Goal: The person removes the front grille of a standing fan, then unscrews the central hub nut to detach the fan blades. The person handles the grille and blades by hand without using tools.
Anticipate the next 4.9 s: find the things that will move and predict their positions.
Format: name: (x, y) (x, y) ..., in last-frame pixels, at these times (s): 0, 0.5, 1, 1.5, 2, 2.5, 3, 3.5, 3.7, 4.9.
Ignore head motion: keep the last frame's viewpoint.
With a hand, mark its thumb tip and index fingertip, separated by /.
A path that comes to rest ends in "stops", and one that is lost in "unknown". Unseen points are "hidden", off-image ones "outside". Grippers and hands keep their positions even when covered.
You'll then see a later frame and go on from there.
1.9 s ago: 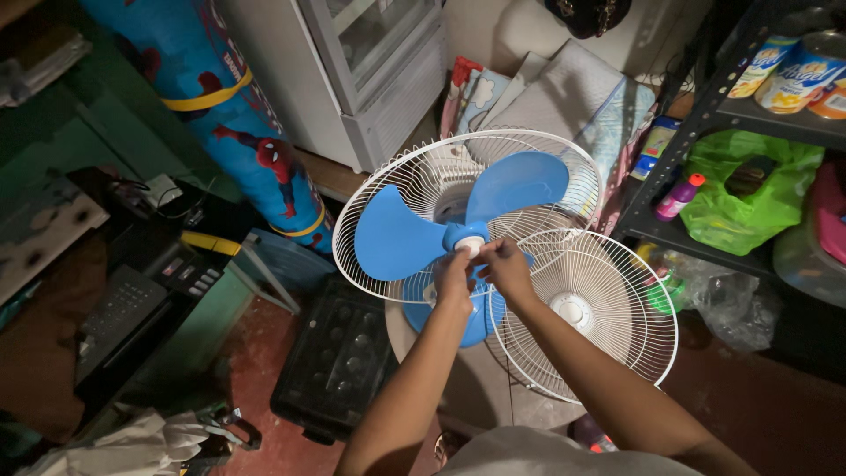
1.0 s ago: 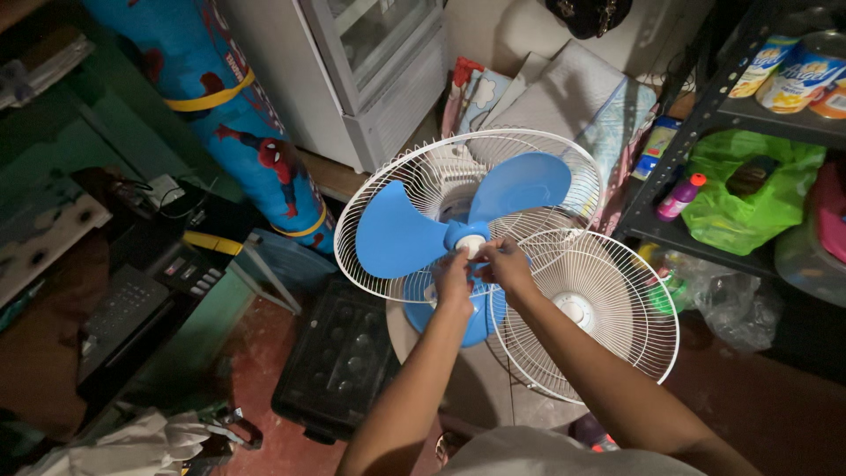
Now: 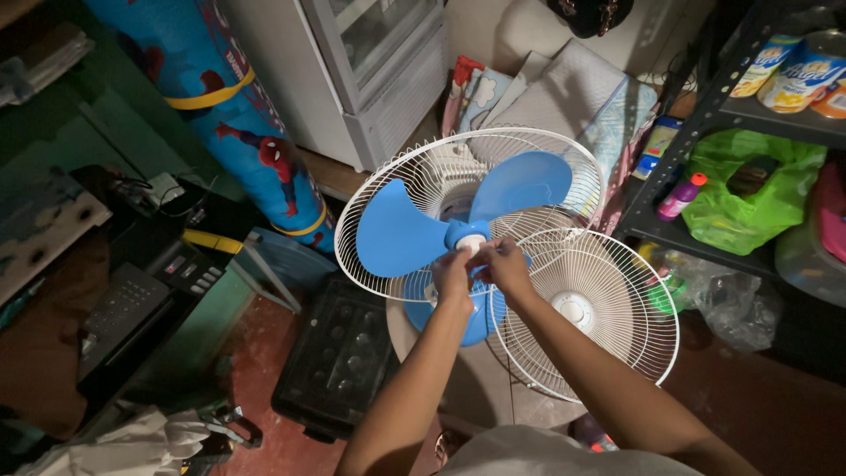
white plastic hub nut: (472, 245) (470, 246) (471, 248) (473, 248) (481, 257) (507, 263) (546, 287) (544, 314) (542, 318) (546, 323)
left hand: (467, 247)/(465, 251) (471, 253)/(466, 258) (467, 250)/(465, 251) (471, 255)/(461, 254) (467, 259)/(464, 256) (497, 267)/(490, 258) (531, 290)/(527, 284) (534, 315)/(530, 310) (532, 317)/(529, 313) (554, 326)/(550, 328)
right hand: (482, 250)/(484, 247) (476, 244)/(486, 249) (483, 245)/(487, 250) (480, 247)/(485, 253) (489, 261)/(491, 255) (526, 264)/(521, 265) (562, 285)/(557, 285) (556, 311)/(551, 313) (550, 318)/(547, 317) (552, 334)/(554, 326)

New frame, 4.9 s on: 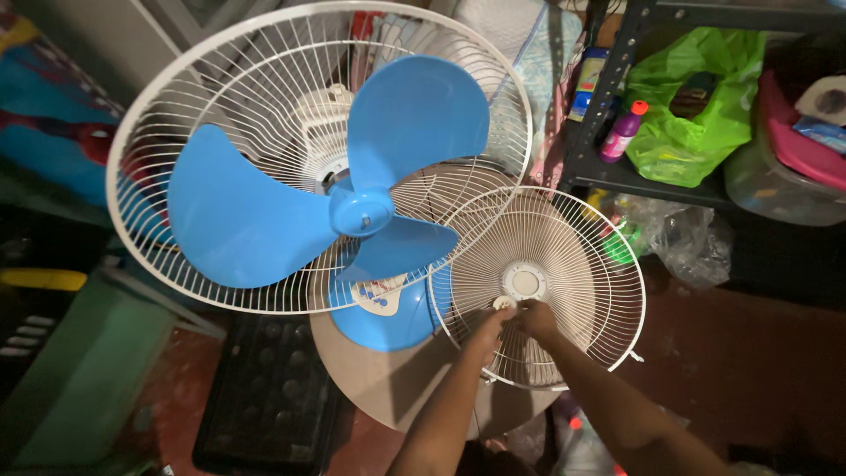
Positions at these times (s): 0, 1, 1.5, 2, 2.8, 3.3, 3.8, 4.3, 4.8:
white plastic hub nut: (504, 305) hidden hidden hidden hidden hidden (481, 345) stops
blue three-blade fan propeller: (361, 210) (361, 210) (344, 241) (347, 237) (339, 245) (339, 245) (338, 240) stops
left hand: (513, 308)/(510, 309) (366, 260)/(365, 254) (327, 249)/(349, 243) (322, 251)/(363, 240) (338, 240)/(359, 234) (350, 230)/(365, 230) (355, 222)/(364, 228) (358, 219)/(355, 235) (360, 219)/(354, 236)
right hand: (512, 316)/(514, 305) (413, 234)/(412, 222) (385, 228)/(393, 219) (380, 226)/(390, 219) (379, 232)/(386, 218) (379, 239)/(391, 224) (360, 214)/(359, 200) (338, 171)/(316, 151) (347, 188)/(316, 155)

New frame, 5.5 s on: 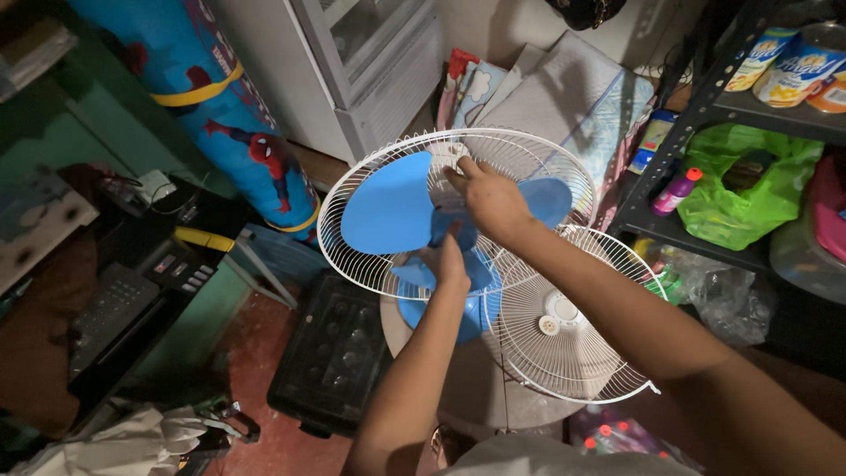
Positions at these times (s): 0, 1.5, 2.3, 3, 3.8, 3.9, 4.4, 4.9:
left hand: (459, 222)/(424, 222) (461, 220)/(429, 223) (443, 238)/(436, 239) (411, 253)/(412, 251) (415, 246)/(412, 243) (415, 249)/(412, 247) (415, 246)/(419, 245) (418, 240)/(431, 239)
right hand: (467, 211)/(448, 169) (475, 194)/(455, 170) (456, 233)/(472, 230) (459, 234)/(472, 233) (464, 232)/(464, 238) stops

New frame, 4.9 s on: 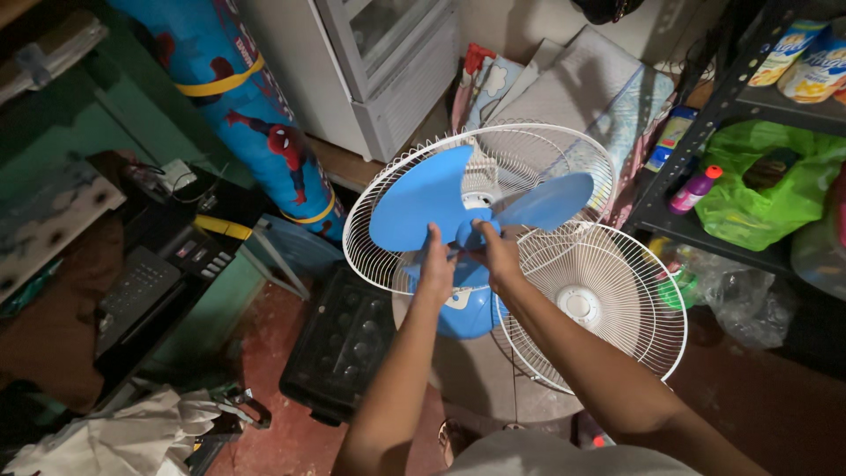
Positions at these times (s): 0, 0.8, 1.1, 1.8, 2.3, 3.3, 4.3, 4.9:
left hand: (431, 228)/(443, 227) (433, 221)/(441, 223) (436, 218)/(442, 222) (427, 222)/(434, 224) (429, 222)/(440, 224) (448, 213)/(447, 221) (466, 218)/(458, 219) (476, 217)/(456, 220)
right hand: (477, 223)/(477, 228) (478, 223)/(473, 228) (481, 223)/(474, 225) (502, 221)/(487, 233) (501, 225)/(488, 226) (513, 221)/(488, 227) (494, 226)/(491, 242) (499, 239)/(494, 222)

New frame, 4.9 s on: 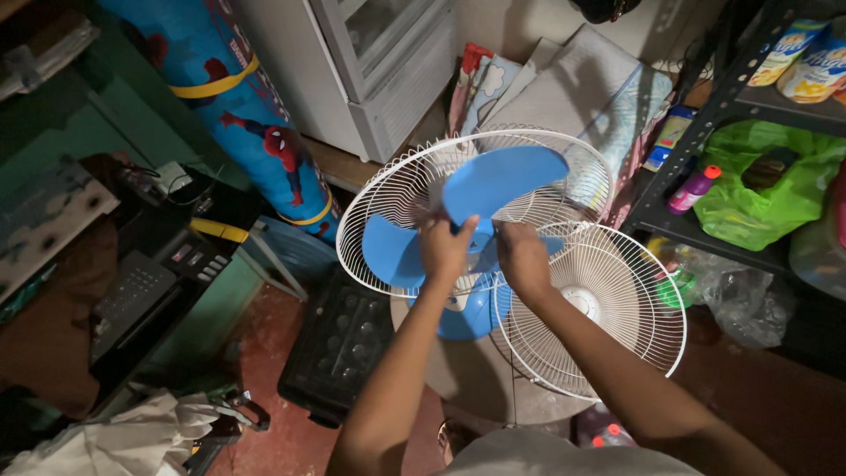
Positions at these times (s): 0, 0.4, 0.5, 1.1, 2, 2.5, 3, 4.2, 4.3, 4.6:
left hand: (477, 218)/(456, 221) (468, 248)/(452, 248) (465, 248)/(448, 245) (441, 221)/(439, 221) (471, 215)/(456, 218) (483, 222)/(463, 208) (459, 242)/(447, 242) (459, 217)/(449, 215) (458, 216)/(449, 215) (465, 215)/(453, 210)
right hand: (500, 239)/(494, 222) (487, 248)/(494, 230) (484, 249)/(492, 232) (483, 234)/(485, 216) (494, 240)/(497, 225) (490, 248)/(497, 242) (483, 245)/(492, 244) (491, 230)/(504, 229) (492, 229)/(502, 231) (501, 224)/(503, 237)

